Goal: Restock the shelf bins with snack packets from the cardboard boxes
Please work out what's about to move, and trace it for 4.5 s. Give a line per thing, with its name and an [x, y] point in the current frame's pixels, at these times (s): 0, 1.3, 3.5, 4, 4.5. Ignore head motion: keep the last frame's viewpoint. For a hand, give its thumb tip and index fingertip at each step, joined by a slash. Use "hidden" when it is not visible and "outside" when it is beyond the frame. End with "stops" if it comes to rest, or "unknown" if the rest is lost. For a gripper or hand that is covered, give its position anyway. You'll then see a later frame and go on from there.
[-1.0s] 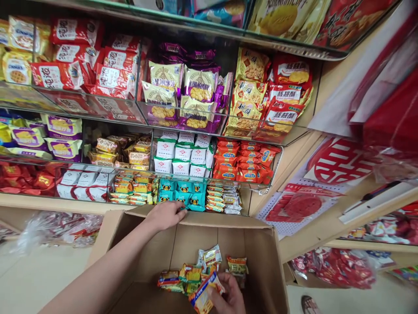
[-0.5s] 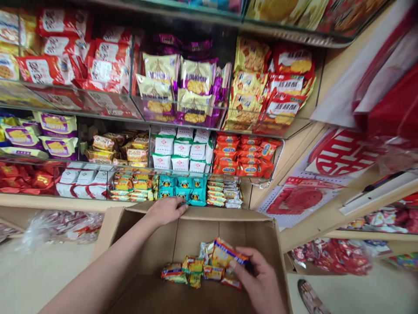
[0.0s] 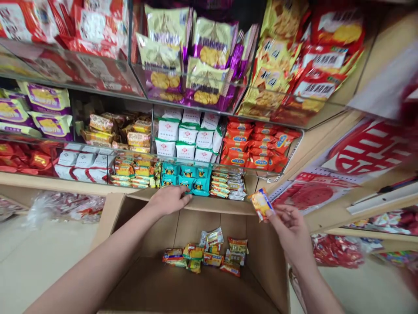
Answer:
left hand: [191, 199]/[189, 197] [198, 197]/[201, 193] [194, 199]/[194, 200] stops
right hand: [270, 216]/[276, 212] [261, 204]/[265, 194] [237, 278]/[231, 275] [180, 273]/[182, 248] [174, 261]/[175, 256]

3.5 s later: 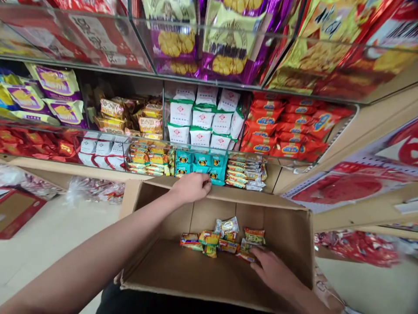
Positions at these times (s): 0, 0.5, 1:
right hand: [255, 262]/[249, 258] [198, 250]/[198, 228] [192, 241]/[192, 236]

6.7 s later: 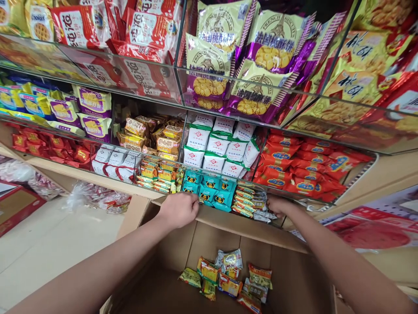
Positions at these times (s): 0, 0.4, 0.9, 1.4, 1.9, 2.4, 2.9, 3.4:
silver and yellow snack packet: [232, 259] [232, 259] [232, 259] [232, 259] [232, 259] [232, 259] [238, 272] [248, 284]
left hand: [197, 201]/[195, 208] [196, 201]/[195, 206] [196, 201]/[196, 205] [197, 201]/[196, 206] [198, 202]/[195, 206] [200, 204]/[197, 206] [199, 202]/[195, 205] [253, 294]/[250, 260]
right hand: [267, 209]/[263, 204] [270, 217]/[266, 211] [262, 204]/[255, 203] [255, 206]/[253, 205] [270, 220]/[266, 212] [240, 276]/[230, 250] [238, 282]/[240, 271] [244, 303]/[247, 276]

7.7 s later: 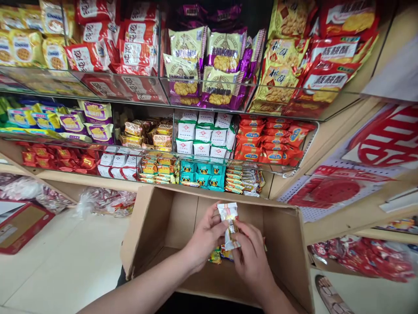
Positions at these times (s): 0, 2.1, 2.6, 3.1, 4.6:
orange and blue cracker packet: [255, 241] [255, 241] [255, 241] [255, 241] [245, 239]
left hand: [228, 218]/[225, 205] [200, 185]/[201, 187] stops

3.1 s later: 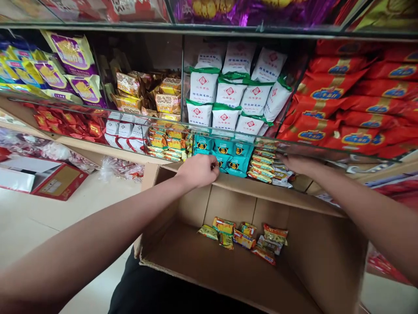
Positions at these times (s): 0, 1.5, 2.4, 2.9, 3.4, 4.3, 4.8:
orange and blue cracker packet: [275, 234] [272, 247] [262, 243] [338, 188] [285, 203] [205, 226] [210, 225]
left hand: [216, 167]/[215, 168] [218, 168]/[213, 170] [259, 234]/[257, 211] [206, 164]/[206, 164] [206, 167]/[206, 164] [210, 233]/[211, 220] [216, 232]/[216, 212]
right hand: [276, 149]/[283, 156] [278, 243]/[272, 227] [270, 254]/[271, 230] [342, 199]/[360, 191] unknown

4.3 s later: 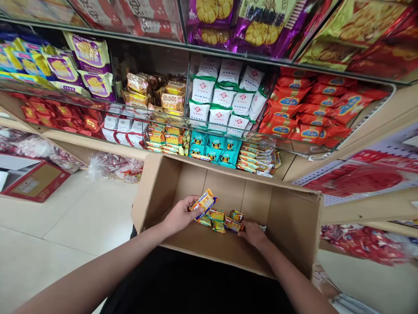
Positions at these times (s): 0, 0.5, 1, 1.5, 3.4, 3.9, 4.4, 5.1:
orange and blue cracker packet: [203, 204] [207, 204] [229, 206] [232, 219] hidden hidden hidden hidden
orange and blue cracker packet: [233, 225] [238, 216] [237, 218] [233, 215] hidden hidden hidden hidden
left hand: [207, 210]/[207, 202] [212, 209]/[211, 197] [233, 208]/[235, 201] [239, 228]/[240, 211] [208, 157]/[206, 161] [208, 158]/[205, 163] [210, 159]/[207, 161] [212, 160]/[205, 164]
right hand: [242, 233]/[240, 228] [244, 227]/[247, 233] [242, 220]/[242, 211] [243, 226]/[241, 209] unknown

